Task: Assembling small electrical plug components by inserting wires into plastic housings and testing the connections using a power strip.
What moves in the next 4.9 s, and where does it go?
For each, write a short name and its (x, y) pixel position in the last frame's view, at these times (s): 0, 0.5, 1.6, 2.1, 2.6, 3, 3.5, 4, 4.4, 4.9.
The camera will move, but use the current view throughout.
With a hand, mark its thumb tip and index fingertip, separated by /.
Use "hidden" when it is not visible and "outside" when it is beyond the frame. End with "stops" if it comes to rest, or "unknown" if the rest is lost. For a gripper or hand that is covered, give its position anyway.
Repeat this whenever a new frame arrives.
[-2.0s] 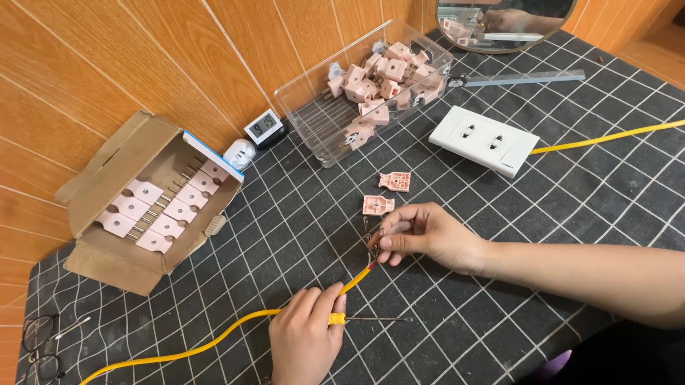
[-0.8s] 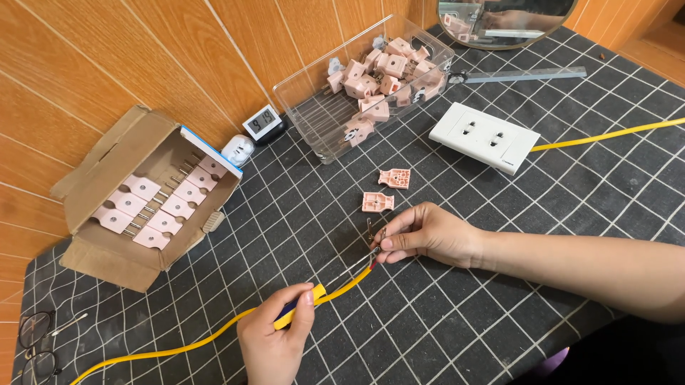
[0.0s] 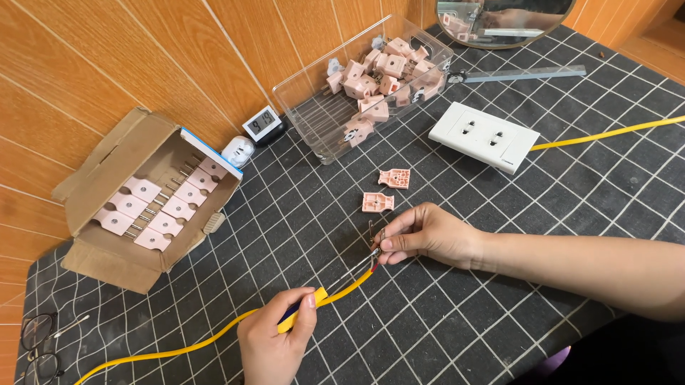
yellow and blue screwdriver: (318, 295) (318, 296) (329, 296) (329, 293) (294, 269) stops
yellow cable with metal prongs: (238, 319) (238, 321) (241, 319) (244, 319) (246, 321) (245, 322) (244, 323) (250, 331) (252, 341) (253, 345)
pink plug housing half: (394, 179) (394, 179) (394, 179) (394, 179) (394, 179) (395, 180) (413, 173) (397, 203) (382, 246) (381, 247)
left hand: (312, 298)/(313, 291) (310, 306)/(307, 278) (327, 308)/(324, 288) (336, 301)/(334, 297) (350, 299)/(340, 285) (345, 299)/(346, 289) (346, 300)/(348, 290) (346, 303)/(350, 299) (349, 301)/(354, 281) (344, 298)/(350, 279)
right hand: (385, 248)/(376, 244) (385, 254)/(377, 250) (385, 251)/(377, 248) (386, 250)/(378, 247) (387, 258)/(375, 250) (398, 197)/(392, 168) (414, 180)/(400, 167) (392, 210)/(390, 222) (379, 263)/(375, 270) (380, 266)/(370, 265)

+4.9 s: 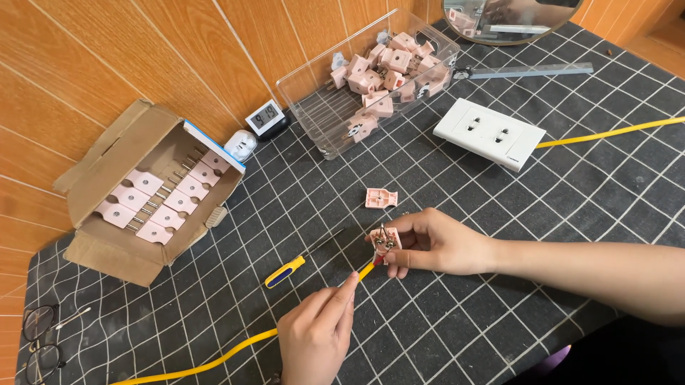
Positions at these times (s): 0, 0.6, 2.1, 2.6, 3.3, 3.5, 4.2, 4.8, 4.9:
yellow cable with metal prongs: (257, 338) (263, 348) (259, 373) (257, 371) (266, 348) (267, 348) (323, 355) stops
pink plug housing half: (386, 242) (385, 234) (376, 301) (378, 299) (380, 262) (382, 263) (385, 283) (382, 280) (381, 278)
pink plug housing half: (380, 198) (380, 198) (380, 198) (380, 198) (380, 198) (380, 198) (385, 207) (340, 244) (331, 248)
left hand: (348, 292)/(354, 274) (354, 297)/(360, 279) (361, 294)/(366, 282) (362, 292)/(365, 277) (368, 309)/(380, 293) (381, 313)/(383, 294) (379, 219)/(378, 211) (340, 264)/(338, 244) (336, 265)/(330, 247)
right hand: (385, 261)/(374, 260) (383, 238)/(366, 249) (371, 311)/(367, 320) (370, 310)/(367, 320) (372, 260)/(363, 274) (374, 263)/(370, 277) (377, 287)/(378, 300) (373, 280)/(372, 294) (373, 278)/(371, 294)

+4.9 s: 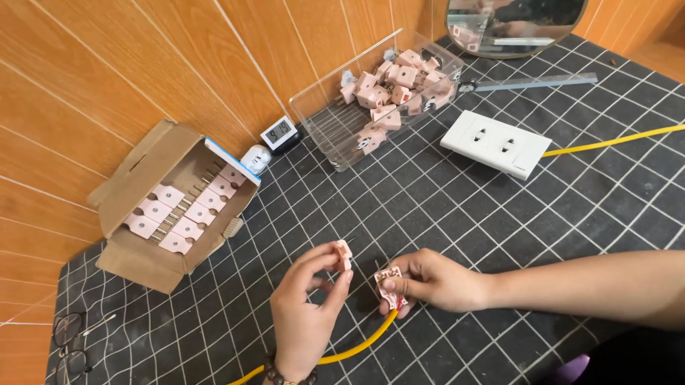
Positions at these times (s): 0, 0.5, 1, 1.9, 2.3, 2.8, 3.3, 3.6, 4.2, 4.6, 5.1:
yellow cable with metal prongs: (332, 358) (262, 360) (246, 372) (269, 361) (272, 357) (273, 359) (255, 377) (255, 367) (266, 355) stops
pink plug housing half: (391, 286) (393, 278) (392, 281) (401, 287) (400, 275) (404, 285) outside (396, 284) (390, 275) stops
pink plug housing half: (342, 256) (349, 266) (339, 282) (390, 284) (395, 273) (398, 277) outside (388, 283) (382, 274) (381, 279) (381, 280)
left hand: (347, 272)/(342, 255) (356, 281)/(351, 274) (352, 303)/(342, 264) (402, 306)/(392, 274) (403, 300)/(398, 270) (408, 309)/(396, 277) (353, 275)/(355, 267) (347, 274)/(349, 266) (388, 290)/(390, 283) (392, 292)/(385, 273) (390, 295)/(384, 278)
right hand: (383, 285)/(381, 301) (386, 277)/(382, 290) (385, 280)/(381, 293) (392, 297)/(388, 298) (390, 295)/(387, 291) (389, 297)/(386, 297) outside/(393, 382) (387, 311)/(374, 292) (385, 305)/(365, 258) (384, 304)/(364, 247) (386, 305)/(365, 248)

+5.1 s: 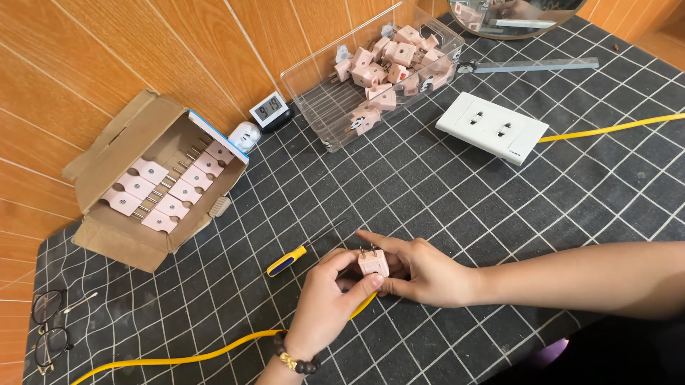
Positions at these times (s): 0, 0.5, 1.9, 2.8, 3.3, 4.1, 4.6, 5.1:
yellow and blue screwdriver: (298, 252) (298, 252) (336, 271) (342, 271) (348, 271) (359, 266) (342, 274) (354, 273)
yellow cable with metal prongs: (253, 336) (248, 334) (240, 317) (252, 307) stops
pink plug housing half: (380, 263) (381, 256) (388, 218) (387, 224) stops
pink plug housing half: (371, 263) (373, 257) (381, 219) (378, 225) stops
left hand: (380, 278)/(375, 261) (354, 260)/(355, 241) (344, 268)/(330, 265) (348, 278)/(334, 265) (359, 283)/(341, 254) (363, 285)/(367, 283) (356, 283)/(332, 258) (370, 284)/(353, 273)
right hand: (376, 288)/(356, 231) (374, 284)/(355, 234) (377, 237)/(368, 230) (373, 243)/(367, 233) stops

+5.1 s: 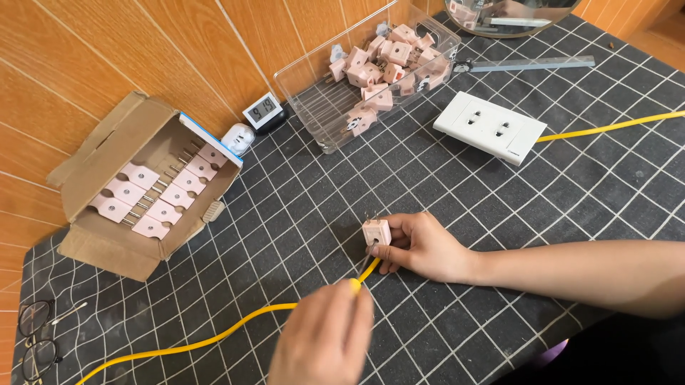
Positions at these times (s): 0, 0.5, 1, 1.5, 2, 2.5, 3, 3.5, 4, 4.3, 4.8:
yellow and blue screwdriver: (353, 284) (354, 286) (340, 284) (336, 277) (350, 267) (336, 279) (325, 267) (272, 268) stops
yellow cable with metal prongs: (250, 317) (249, 315) (248, 316) (241, 319) (249, 324) (243, 323) (208, 352) (237, 330) (225, 297) (230, 323) (218, 325)
pink plug housing half: (384, 232) (384, 232) (384, 232) (387, 222) (396, 210) (393, 219) (387, 223) (384, 227) (388, 255) (381, 294) (361, 290)
pink plug housing half: (375, 233) (374, 234) (374, 233) (378, 223) (390, 212) (387, 221) (380, 227) (376, 227) (383, 253) (382, 290) (363, 287)
left hand: (369, 295)/(352, 284) (357, 297)/(360, 287) (345, 299)/(335, 279) (334, 274)/(338, 256) (345, 278)/(347, 256) (346, 279)/(351, 280) (329, 273)/(323, 261) (340, 283)/(344, 268) (372, 292)/(375, 267) (375, 307)/(374, 261) (358, 294)/(360, 267)
right hand: (372, 253)/(364, 241) (372, 251)/(368, 243) (371, 254)/(369, 246) (375, 245)/(369, 217) (389, 231)/(382, 201) (387, 240)/(386, 198) (379, 246)/(376, 240) (384, 224)/(363, 222) (386, 255)/(372, 244) (383, 273)/(375, 296) (452, 157)/(500, 105)

